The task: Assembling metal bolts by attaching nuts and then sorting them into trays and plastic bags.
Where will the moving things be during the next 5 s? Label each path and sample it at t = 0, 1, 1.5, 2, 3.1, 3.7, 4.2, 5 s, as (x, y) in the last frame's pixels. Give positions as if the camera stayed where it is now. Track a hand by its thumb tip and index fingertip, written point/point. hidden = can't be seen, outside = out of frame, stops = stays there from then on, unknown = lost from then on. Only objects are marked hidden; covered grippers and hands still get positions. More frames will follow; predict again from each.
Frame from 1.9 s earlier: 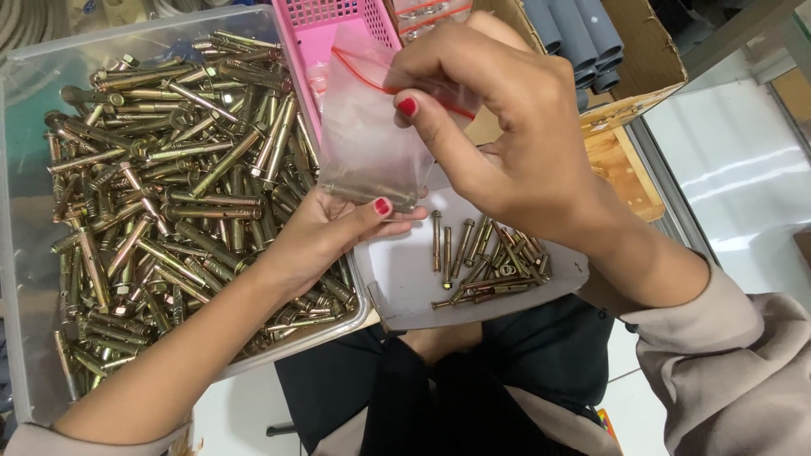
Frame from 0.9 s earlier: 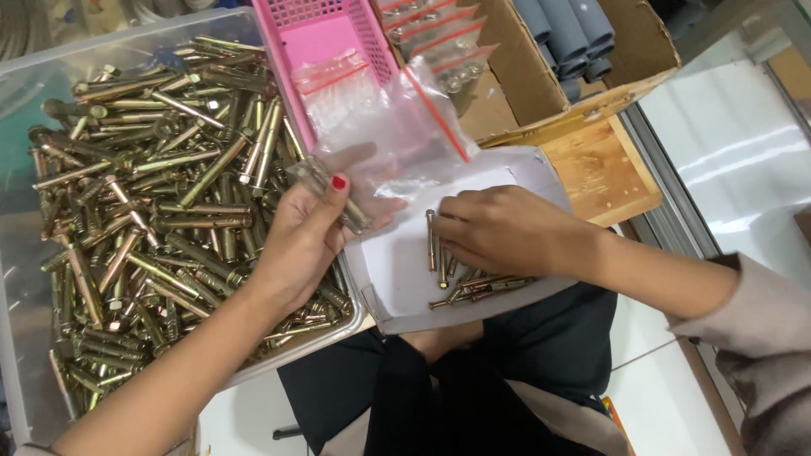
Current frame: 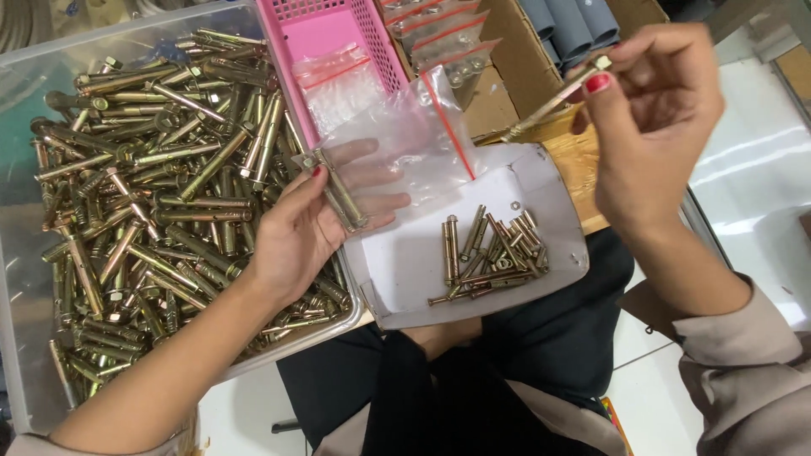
clear zip bag with red seal: (387, 152) (392, 154) (380, 156) (383, 128) (439, 166) (428, 191) (431, 201) (409, 171)
brass-colored anchor bolt: (555, 98) (432, 144) (405, 168) (422, 161) (439, 196) hidden hidden hidden
left hand: (325, 170)/(372, 143) (341, 174)/(372, 149) (338, 176)/(363, 156) (356, 176)/(383, 172) (401, 223)/(412, 185) (398, 220)/(410, 204) (407, 231)/(410, 226) (385, 206)/(397, 200)
right hand: (592, 71)/(626, 52) (471, 124)/(464, 92) (435, 146)/(433, 120) (437, 96)/(436, 84) (459, 135)/(459, 143) (450, 173)/(450, 171) (446, 175)/(448, 172) (450, 236)/(458, 232)

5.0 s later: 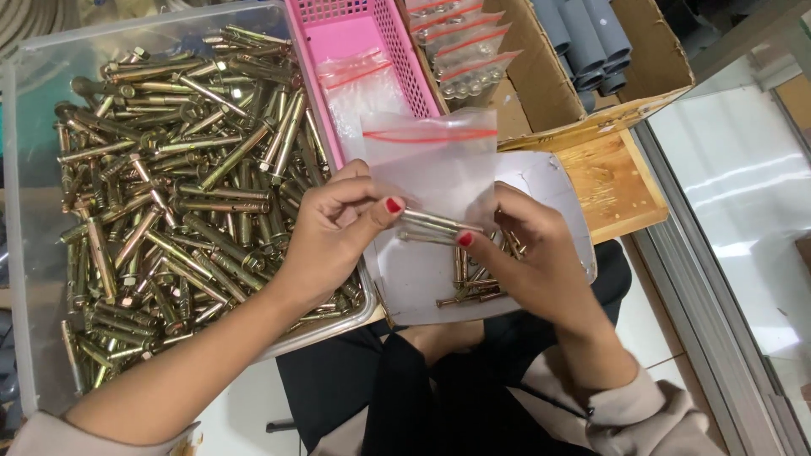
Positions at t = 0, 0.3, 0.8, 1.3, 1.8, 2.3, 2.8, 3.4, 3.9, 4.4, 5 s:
clear zip bag with red seal: (428, 175) (455, 193) (463, 193) (492, 175) (420, 153) (404, 147) (415, 154) (431, 175) (390, 172) (384, 183) (396, 183)
brass-colored anchor bolt: hidden hidden hidden hidden hidden hidden (511, 184) (498, 160) (430, 169) (407, 190) (429, 181)
left hand: (403, 208)/(414, 203) (406, 217)/(418, 210) (416, 221)/(427, 212) (426, 280)/(436, 180) (376, 174)/(396, 171) (333, 157)/(380, 131) (330, 159)/(392, 146) (393, 208)/(402, 174) (383, 193)/(381, 176) (378, 180)/(381, 175) (387, 178)/(391, 172)
right hand: (465, 241)/(474, 237) (461, 255)/(470, 247) (504, 227)/(477, 200) (512, 216)/(504, 195) (432, 222)/(454, 158) (455, 243)/(461, 219) (537, 183)/(548, 157) (531, 160)/(552, 124) (461, 194)/(486, 176) (446, 210)/(452, 203) (458, 219)/(452, 181)

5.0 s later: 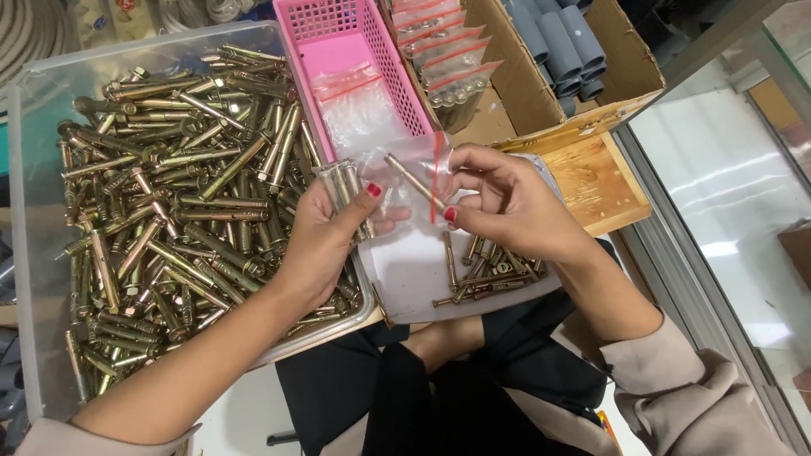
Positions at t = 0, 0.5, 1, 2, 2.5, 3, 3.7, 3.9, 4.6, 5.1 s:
clear zip bag with red seal: (387, 187) (385, 188) (379, 183) (381, 191) (380, 175) (401, 140) (351, 129) (342, 138) (462, 208) (466, 222)
brass-colored anchor bolt: (418, 185) (406, 190) (402, 190) (382, 194) (371, 189) (383, 176) (321, 156) (313, 171) (429, 234) (438, 241)
brass-colored anchor bolt: (450, 260) (450, 260) (450, 260) (450, 260) (450, 260) (450, 260) hidden hidden (610, 170) (521, 213)
left hand: (378, 183)/(381, 178) (371, 192)/(372, 180) (369, 193)/(369, 182) (365, 189)/(369, 183) (343, 177)/(371, 180) (348, 182)/(385, 152) (263, 136)/(324, 125) (229, 157)/(315, 120) (435, 243)/(429, 193) (437, 244)/(437, 202)
right hand: (447, 220)/(439, 184) (427, 266)/(426, 203) (425, 232)/(438, 200) (418, 234)/(426, 218) (422, 199)/(405, 189) (450, 142)/(437, 153) (461, 254)/(440, 257) (441, 267)/(433, 269) (609, 170)/(671, 141) (538, 208)/(568, 182)

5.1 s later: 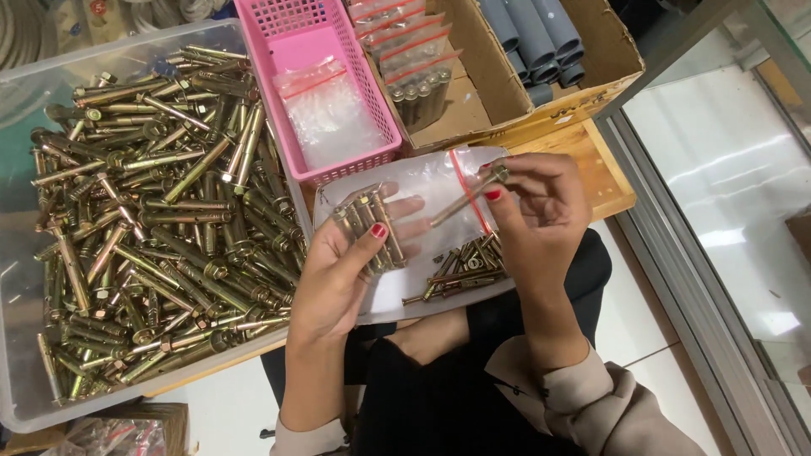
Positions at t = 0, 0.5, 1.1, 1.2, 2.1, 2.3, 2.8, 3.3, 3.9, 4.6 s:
clear zip bag with red seal: (416, 209) (395, 206) (375, 203) (370, 199) (339, 175) (340, 175) (361, 185) (382, 195) (387, 194) (372, 190)
brass-colored anchor bolt: (388, 228) (382, 221) (368, 222) (367, 221) hidden hidden hidden hidden hidden hidden
brass-colored anchor bolt: (468, 198) (438, 202) (413, 212) (405, 207) (323, 199) (324, 197) (336, 200) (355, 212) (359, 215) (356, 202)
brass-colored anchor bolt: hidden hidden hidden hidden hidden hidden (452, 144) (472, 119) (448, 134) (397, 159)
left hand: (383, 231)/(390, 189) (370, 226)/(379, 188) (353, 225)/(367, 182) (348, 225)/(361, 182) (306, 213)/(304, 166) (305, 216)/(307, 169) (321, 227)/(323, 173) (342, 235)/(354, 183) (337, 232)/(354, 182) (303, 230)/(348, 175)
right hand: (488, 192)/(515, 164) (452, 221)/(464, 158) (445, 198)/(426, 154) (436, 198)/(413, 160) (452, 229)/(438, 231) (439, 225)/(433, 228) (466, 166)/(441, 127) (491, 99)/(521, 60) (468, 117)/(488, 82) (428, 159)/(430, 127)

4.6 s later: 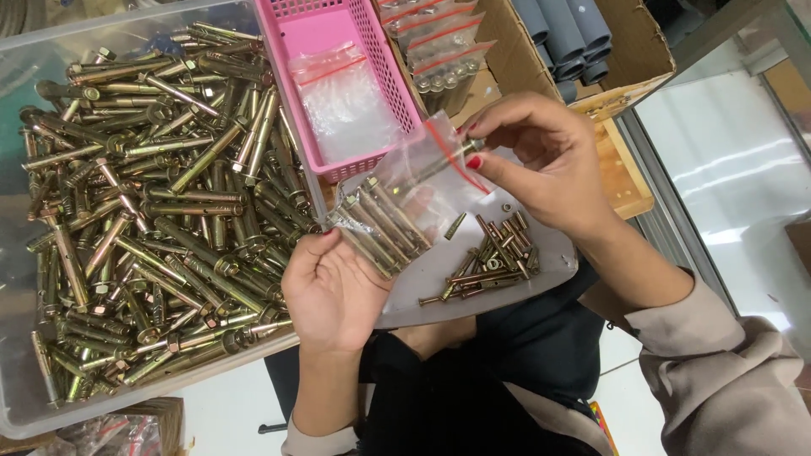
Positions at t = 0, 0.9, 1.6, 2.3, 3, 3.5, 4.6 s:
clear zip bag with red seal: (408, 196) (402, 201) (392, 190) (397, 197) (377, 206) (368, 192) (412, 212)
brass-colored anchor bolt: (438, 165) (422, 168) (410, 181) (397, 210) (368, 221) (361, 210) (404, 226)
left hand: (333, 237)/(381, 178) (331, 227)/(371, 193) (305, 226)/(364, 176) (363, 221)/(382, 179) (353, 237)/(351, 199) (331, 231)/(340, 186) (375, 238)/(390, 190)
right hand: (472, 167)/(479, 134) (467, 184)/(469, 156) (468, 184)/(456, 170) (468, 207)/(461, 207) (463, 191)/(450, 150) (480, 260)/(471, 262) (556, 113)/(558, 83)

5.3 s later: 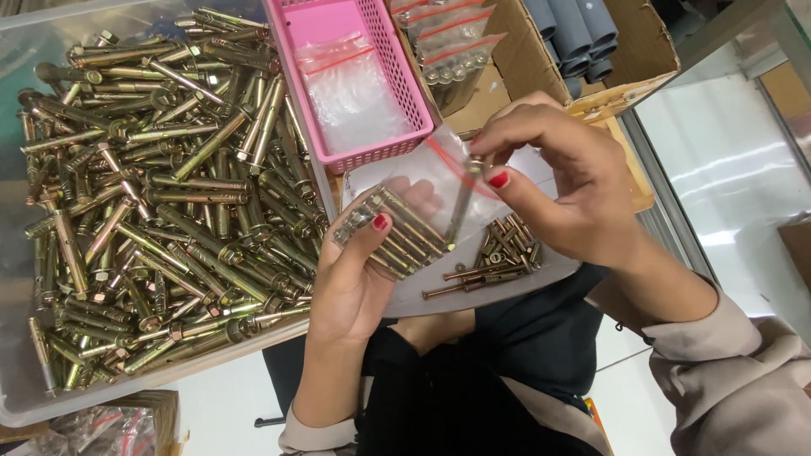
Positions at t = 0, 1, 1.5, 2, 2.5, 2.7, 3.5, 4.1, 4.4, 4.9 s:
clear zip bag with red seal: (421, 205) (435, 218) (430, 221) (438, 266) (455, 262) (476, 280) (486, 278) (490, 269) stops
brass-colored anchor bolt: (413, 218) (427, 231) hidden hidden hidden hidden hidden hidden hidden hidden
brass-colored anchor bolt: (463, 203) (476, 212) (449, 213) hidden hidden hidden hidden hidden hidden hidden
left hand: (383, 225)/(399, 182) (394, 229)/(410, 189) (404, 235)/(420, 196) (465, 281)/(475, 250) (438, 254)/(448, 251) (455, 268)/(475, 259) (452, 276)/(460, 258) (492, 262)/(492, 255) (487, 252)/(491, 251) (486, 247)/(491, 251)
right hand: (491, 177)/(477, 151) (493, 191)/(480, 162) (509, 194)/(443, 186) (526, 252)/(469, 266) (497, 242)/(468, 237) (520, 253)/(493, 249) (540, 262)/(523, 260) (537, 248)/(521, 248) (535, 244)/(504, 249) (517, 246)/(500, 246)

